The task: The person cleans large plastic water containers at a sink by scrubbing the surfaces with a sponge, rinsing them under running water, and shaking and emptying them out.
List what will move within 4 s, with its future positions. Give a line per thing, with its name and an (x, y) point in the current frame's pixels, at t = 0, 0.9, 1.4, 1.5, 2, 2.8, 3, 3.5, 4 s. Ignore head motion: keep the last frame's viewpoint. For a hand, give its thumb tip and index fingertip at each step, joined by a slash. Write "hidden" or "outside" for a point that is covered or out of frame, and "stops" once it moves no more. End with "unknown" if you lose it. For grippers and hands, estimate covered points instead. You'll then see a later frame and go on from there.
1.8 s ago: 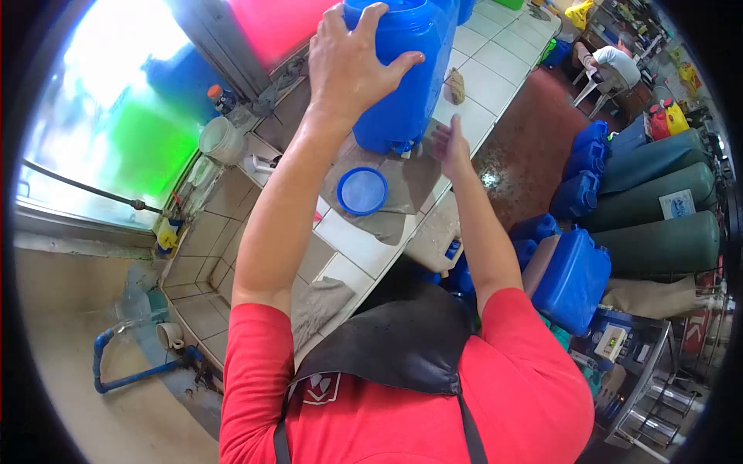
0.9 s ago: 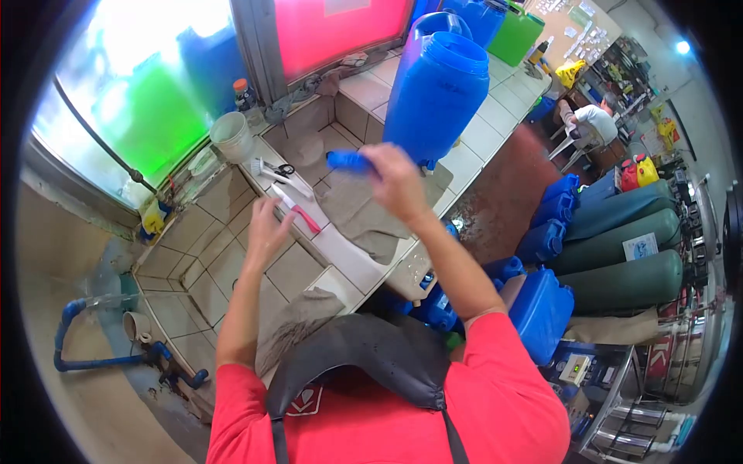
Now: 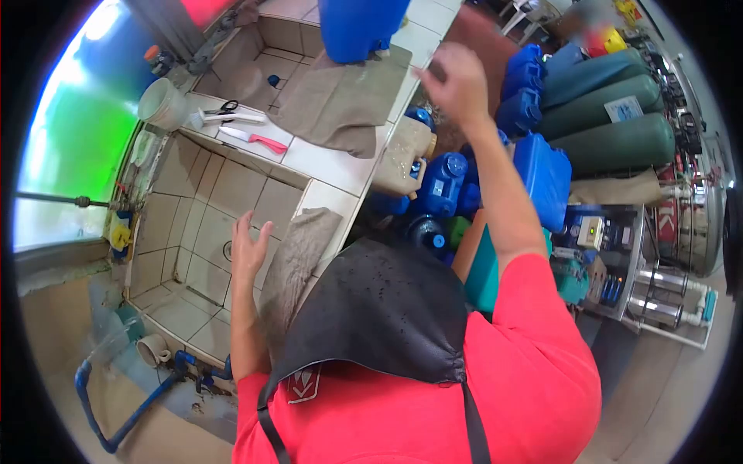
blue plastic water container: (360, 26) (360, 26) (360, 26) (360, 26) outside outside (374, 2) (398, 22) (404, 25)
round blue lid: hidden hidden hidden hidden outside hidden (652, 49) outside outside
left hand: (268, 226)/(250, 215) (276, 227)/(272, 224) (279, 224)/(274, 219) (283, 225)/(277, 219) (289, 223)/(276, 221) outside outside outside outside
right hand: (418, 69)/(434, 57) (435, 234)/(440, 238) (444, 178)/(447, 180) (454, 140)/(456, 141) outside (418, 56)/outside (445, 91)/(443, 23) outside outside

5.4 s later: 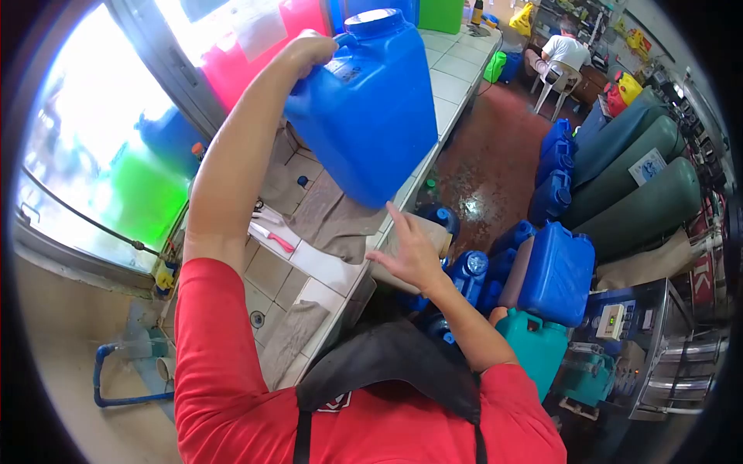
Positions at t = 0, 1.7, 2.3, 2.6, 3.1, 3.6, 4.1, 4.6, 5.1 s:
blue plastic water container: (369, 114) (437, 99) (411, 74) stops
blue plastic water container with cap: (467, 278) (467, 278) (467, 278) (467, 278) (467, 278) (463, 282) (476, 267) (518, 233) (425, 169)
flat grey cloth: (334, 220) (334, 220) (347, 195) stops
left hand: (339, 41)/(328, 52) (449, 34)/(424, 14) (361, 238)/(342, 209) (355, 236)/(343, 209) (350, 231)/(346, 208) (357, 231)/(342, 209) (351, 232)/(343, 208) (354, 234)/(340, 210) (281, 242)/(264, 223)
right hand: (370, 257)/(393, 203) (448, 330)/(460, 321) (364, 202)/(371, 174) (382, 203)/(397, 179) (452, 326)/(461, 328) (459, 295)/(476, 294) (484, 275)/(487, 281) (548, 246)/(557, 252) (554, 204)/(569, 178)

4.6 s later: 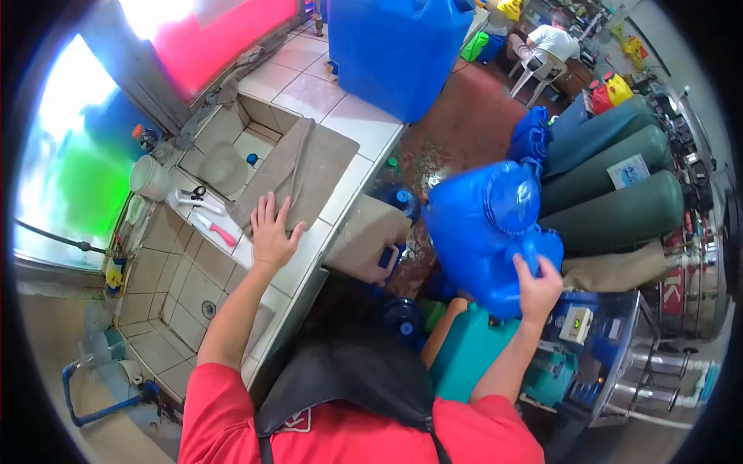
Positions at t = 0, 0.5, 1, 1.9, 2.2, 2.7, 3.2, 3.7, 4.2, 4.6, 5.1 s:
blue plastic water container with cap: (488, 238) (412, 147) (142, 276) (155, 327) (149, 323) (142, 318) (141, 321) (150, 320) (145, 330) (147, 351) (165, 335)
left hand: (302, 225)/(287, 198) (220, 238)/(202, 217) (106, 334)/(110, 326) (136, 321)/(133, 333) (137, 319)/(140, 335) (141, 324)/(146, 341) (153, 321)/(147, 336) (150, 312)/(156, 323) (108, 339)/(120, 341) (81, 319)/(90, 322) (92, 327)/(100, 318)
right hand: (521, 256)/(530, 261) (561, 269)/(588, 231) (110, 297)/(112, 277) (140, 307)/(141, 293) (143, 301)/(142, 289) (144, 306)/(141, 293) (138, 307)/(142, 290) (136, 308)/(139, 293) (137, 311)/(137, 293) (159, 341)/(154, 325) (195, 328)/(185, 316)

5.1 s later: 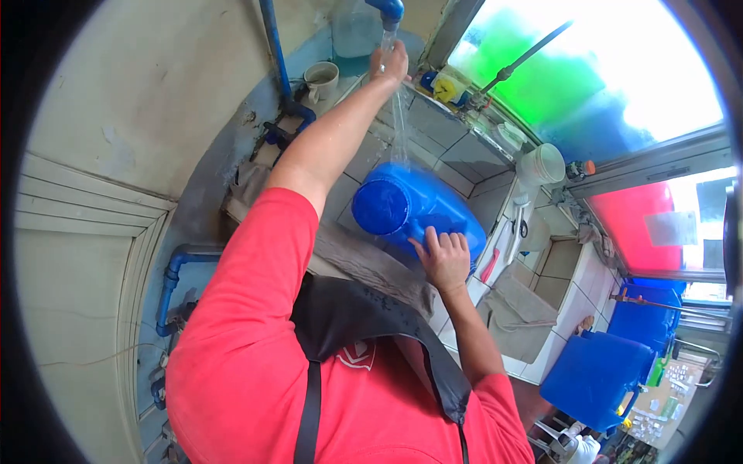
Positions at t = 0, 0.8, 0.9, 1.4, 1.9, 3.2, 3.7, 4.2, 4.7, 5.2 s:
blue plastic water container with cap: (420, 215) (421, 216) (422, 215) (422, 213) (422, 214) (406, 163) (416, 165) (415, 165) (407, 169) (411, 161)
knife with pink handle: (493, 258) (493, 258) (493, 258) (493, 258) (493, 258) (493, 258) (498, 250) (473, 171) (431, 123) (388, 83)
left hand: (397, 44)/(406, 61) (432, 82)/(422, 84) (427, 137)/(422, 133) (413, 183)/(396, 179) (411, 178)/(398, 171) (402, 113)/(395, 99) (394, 103)/(392, 99) (376, 105)/(383, 104) stops
right hand: (415, 240)/(431, 233) (423, 268)/(440, 255) (423, 268)/(440, 254) (422, 264)/(439, 252) (417, 261)/(433, 249) (416, 153)/(433, 146) (484, 258)/(498, 255) (480, 193)/(489, 177) (410, 130)/(411, 126) (405, 105)/(412, 107)

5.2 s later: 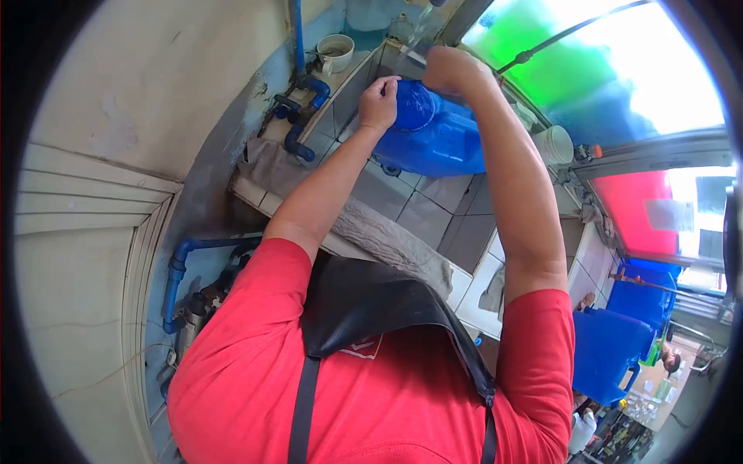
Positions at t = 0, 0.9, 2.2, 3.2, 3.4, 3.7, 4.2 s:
blue plastic water container with cap: (430, 137) (443, 134) (440, 124) (440, 141) (445, 143) (446, 144) (441, 148)
left hand: (395, 80)/(398, 80) (428, 85)/(424, 75) (350, 151)/(346, 143) (425, 66)/(402, 76) (414, 67)/(419, 73) (415, 89)/(411, 80) (406, 85)/(398, 80)
right hand: (431, 81)/(436, 83) (505, 239)/(512, 231) (462, 113)/(478, 119) (443, 104)/(461, 115) (445, 106)/(463, 116) (443, 107)/(462, 117) (440, 110)/(459, 122)

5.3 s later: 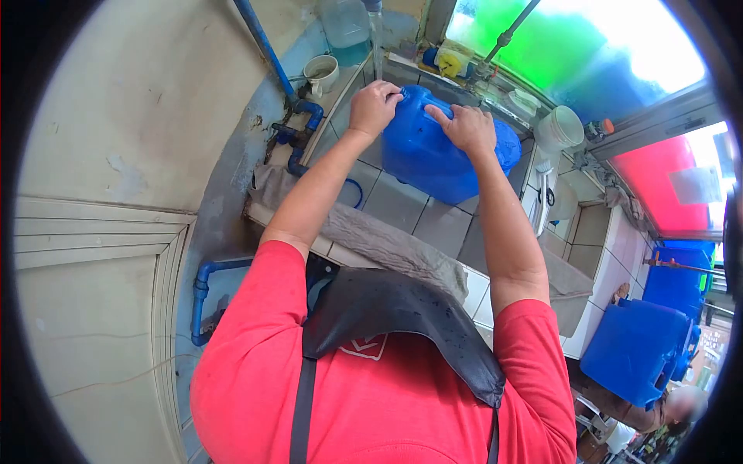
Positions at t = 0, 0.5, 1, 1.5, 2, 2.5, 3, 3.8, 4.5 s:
blue plastic water container with cap: (439, 148) (440, 149) (440, 148) (436, 145) (436, 125) (431, 128) (419, 133) (427, 139) (426, 141)
soapy sponge: hidden hidden hidden hidden hidden (564, 127) (486, 90) (486, 131) (412, 106)
left hand: (401, 97)/(397, 91) (399, 100)/(400, 95) (387, 100)/(385, 94) (393, 95)/(388, 68) (418, 106)/(403, 96) (420, 91)/(402, 92) (420, 107)/(403, 96) (425, 108)/(406, 98) (407, 71)/(407, 78)
right hand: (428, 110)/(454, 116) (428, 110)/(454, 117) (428, 111)/(454, 119) (416, 112)/(441, 117) (559, 117)/(561, 118) (566, 119)/(565, 119) (454, 98)/(471, 80) (498, 118)/(511, 122) (412, 120)/(415, 102)

